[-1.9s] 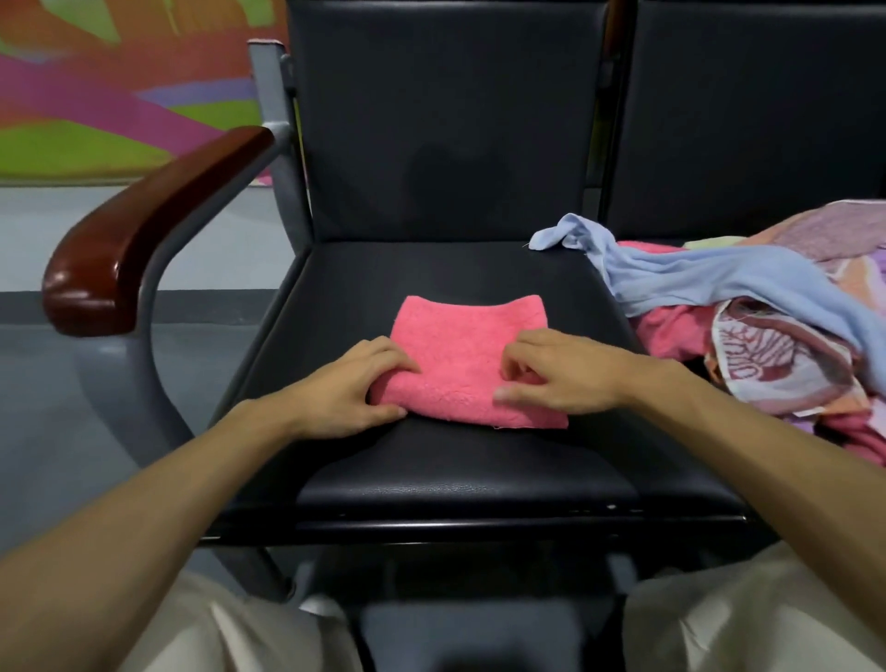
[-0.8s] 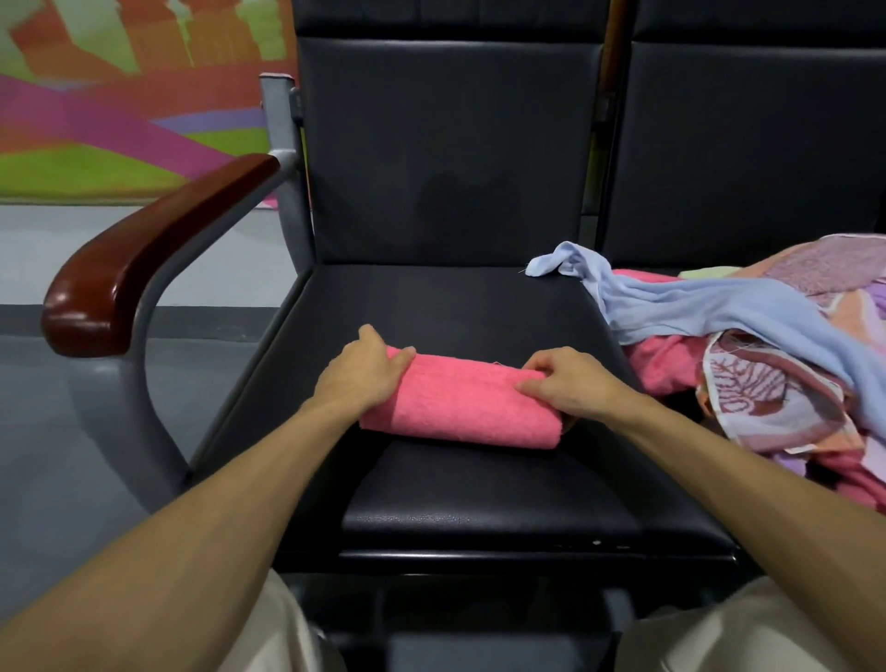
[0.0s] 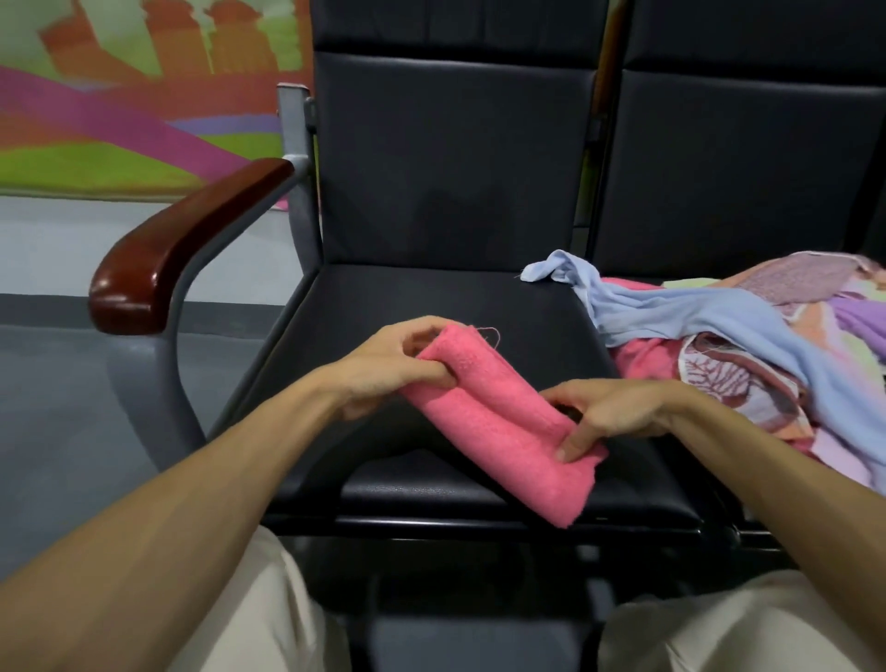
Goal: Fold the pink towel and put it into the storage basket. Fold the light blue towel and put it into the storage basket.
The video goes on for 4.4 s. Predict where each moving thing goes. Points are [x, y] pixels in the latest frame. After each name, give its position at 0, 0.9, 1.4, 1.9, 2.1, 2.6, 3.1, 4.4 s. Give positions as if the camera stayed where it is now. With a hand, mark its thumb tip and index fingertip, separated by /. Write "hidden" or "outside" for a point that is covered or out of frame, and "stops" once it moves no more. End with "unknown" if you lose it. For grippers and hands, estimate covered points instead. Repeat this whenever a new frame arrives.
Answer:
pink towel: [505, 423] outside outside outside outside hidden hidden hidden
light blue towel: [706, 313] [706, 313] [706, 313] [706, 313] [706, 313] [706, 313] [690, 301] [517, 420]
left hand: [449, 386]/[475, 339] outside outside outside/[54, 642] [212, 493]/[235, 474] [611, 356]/[622, 360] [653, 330]/[666, 333] [419, 360]/[409, 383]
right hand: [561, 464]/[527, 436] outside outside [126, 621]/[122, 610] [297, 448]/[287, 441] [734, 345]/[714, 343] [740, 288]/[731, 293] [496, 374]/[506, 365]

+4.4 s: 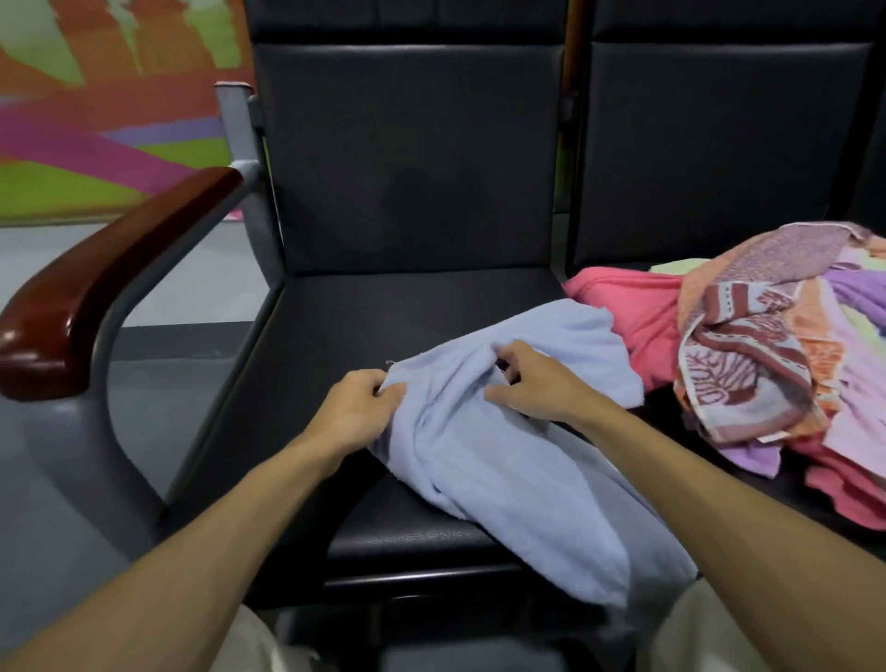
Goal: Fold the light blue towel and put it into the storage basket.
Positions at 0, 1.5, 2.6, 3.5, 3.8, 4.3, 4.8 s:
light blue towel: [512, 443] [437, 235] [436, 281] [442, 353] [422, 320] [442, 432] [444, 462]
left hand: [399, 385]/[390, 411] outside outside outside unknown
right hand: [485, 391]/[495, 380] outside outside outside outside [602, 238]/[588, 235] [546, 309]/[540, 291]

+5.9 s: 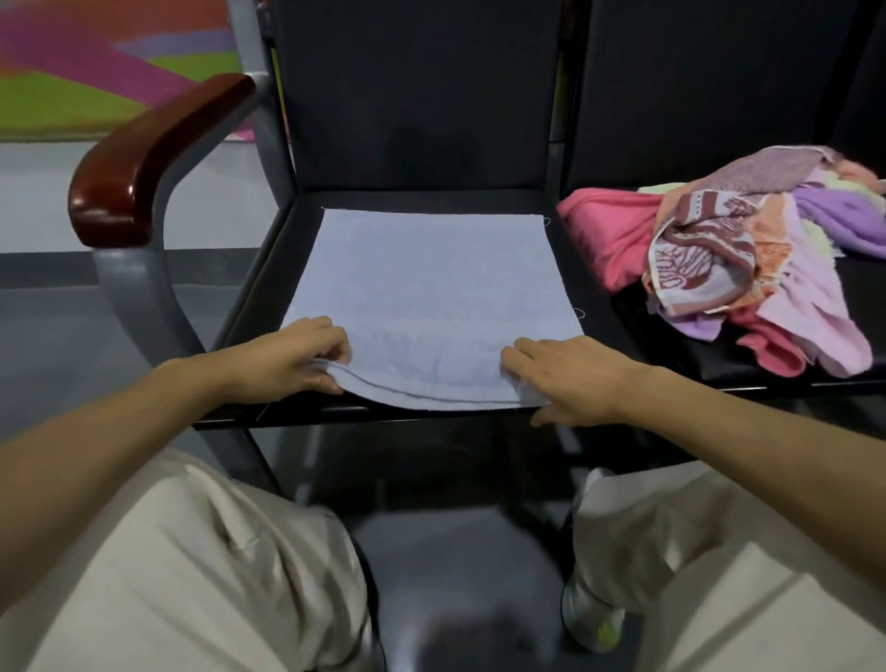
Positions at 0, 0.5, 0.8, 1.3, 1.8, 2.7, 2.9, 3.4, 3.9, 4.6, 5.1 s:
light blue towel: [432, 305] [438, 286] [431, 280] [437, 301] [450, 290] [429, 288] [423, 293] [463, 295] [494, 285] [471, 295] [440, 284]
left hand: [343, 386]/[342, 367] [331, 314]/[313, 333] [316, 318]/[276, 329] [281, 342]/[291, 324] [308, 240]/[321, 226] [339, 265]/[294, 273] [333, 275]/[313, 282] [411, 201]/[411, 208] [563, 278]/[557, 273] [440, 291]/[437, 292] [399, 346]/[417, 305]
right hand: [530, 418]/[509, 366] [554, 343]/[564, 341] [557, 329]/[560, 316] [592, 324]/[611, 311] [578, 244]/[586, 233] [493, 259]/[488, 255] [480, 281]/[474, 274] [543, 257]/[533, 253] [600, 266]/[585, 265] [486, 284]/[492, 287] [473, 309]/[489, 299]

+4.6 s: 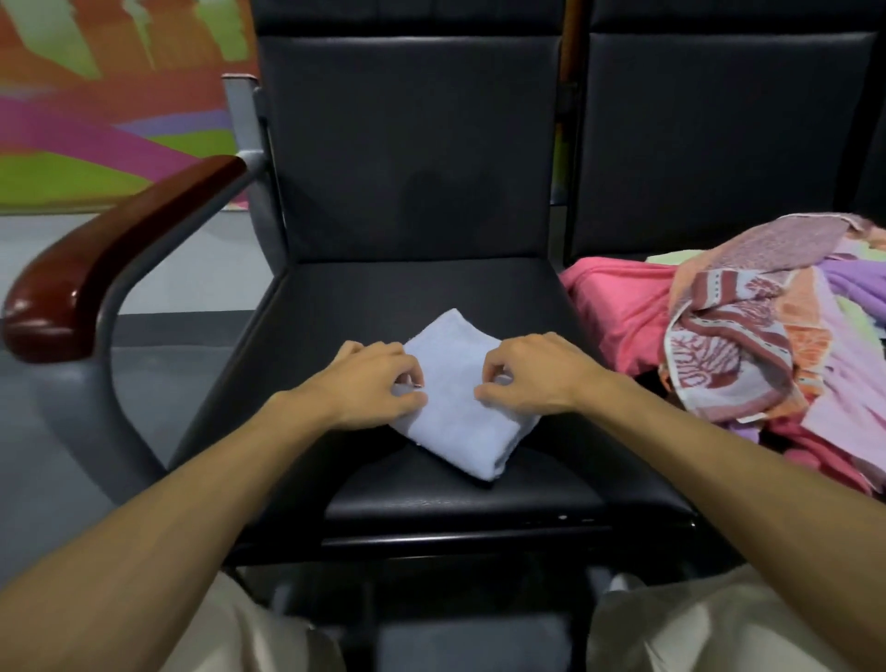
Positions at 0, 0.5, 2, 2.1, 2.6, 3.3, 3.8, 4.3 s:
light blue towel: [460, 395] [413, 385] [427, 393] [431, 399] [441, 446] [74, 501] outside outside
left hand: [424, 393]/[422, 391] [374, 462]/[397, 410] [386, 355]/[369, 368] [392, 361]/[378, 356] [405, 402]/[396, 410] [120, 440]/[154, 411] outside outside
right hand: [477, 385]/[485, 384] [460, 418]/[480, 402] [490, 392]/[480, 372] [499, 410]/[481, 387] [514, 442]/[503, 446] [302, 426]/[299, 408] outside outside

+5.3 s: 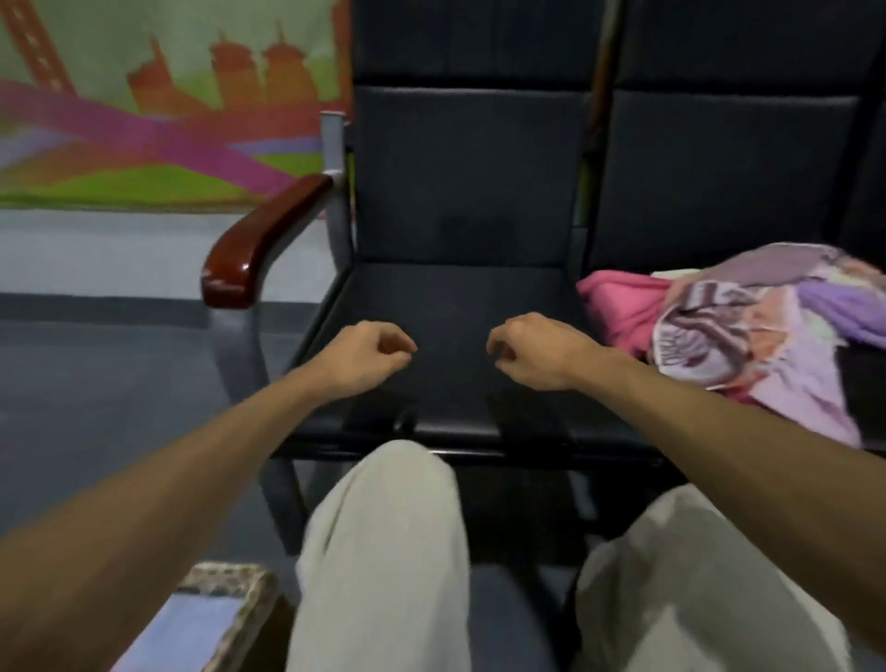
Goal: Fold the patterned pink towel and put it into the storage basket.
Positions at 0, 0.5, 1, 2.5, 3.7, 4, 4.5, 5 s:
patterned pink towel: [709, 326] [710, 325] [744, 322] [474, 357] [454, 383] [494, 380] [498, 387] [470, 414]
left hand: [408, 357]/[418, 353] [667, 324]/[652, 318] [732, 299]/[735, 299] [469, 315]/[470, 309] [428, 335]/[428, 320] [442, 317]/[443, 323] [367, 302]/[367, 305] [405, 314]/[408, 332]
right hand: [500, 358]/[489, 352] [718, 321]/[731, 318] [770, 299]/[746, 314] [499, 345]/[506, 367] [473, 330]/[467, 335] [535, 321]/[530, 319] [587, 332]/[567, 332] [467, 358]/[497, 356]

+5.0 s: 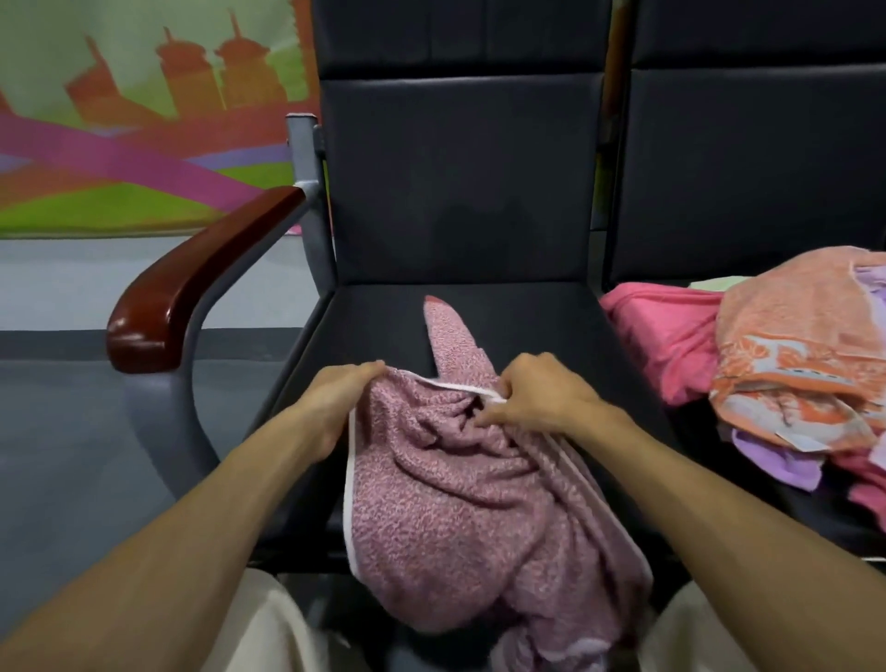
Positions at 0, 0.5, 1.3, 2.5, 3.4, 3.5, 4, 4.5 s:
patterned pink towel: [478, 499] [488, 492] [497, 307] [472, 298] [475, 340] [483, 369] [478, 436] [473, 414]
left hand: [387, 363]/[392, 384] [323, 327]/[358, 336] [127, 39]/outside outside outside/[106, 38] [124, 16]/[143, 62] [322, 284]/[325, 298] [371, 316]/[370, 295]
right hand: [469, 420]/[509, 413] [634, 331]/[609, 350] outside outside outside outside [627, 266]/[624, 274] [568, 314]/[576, 301]

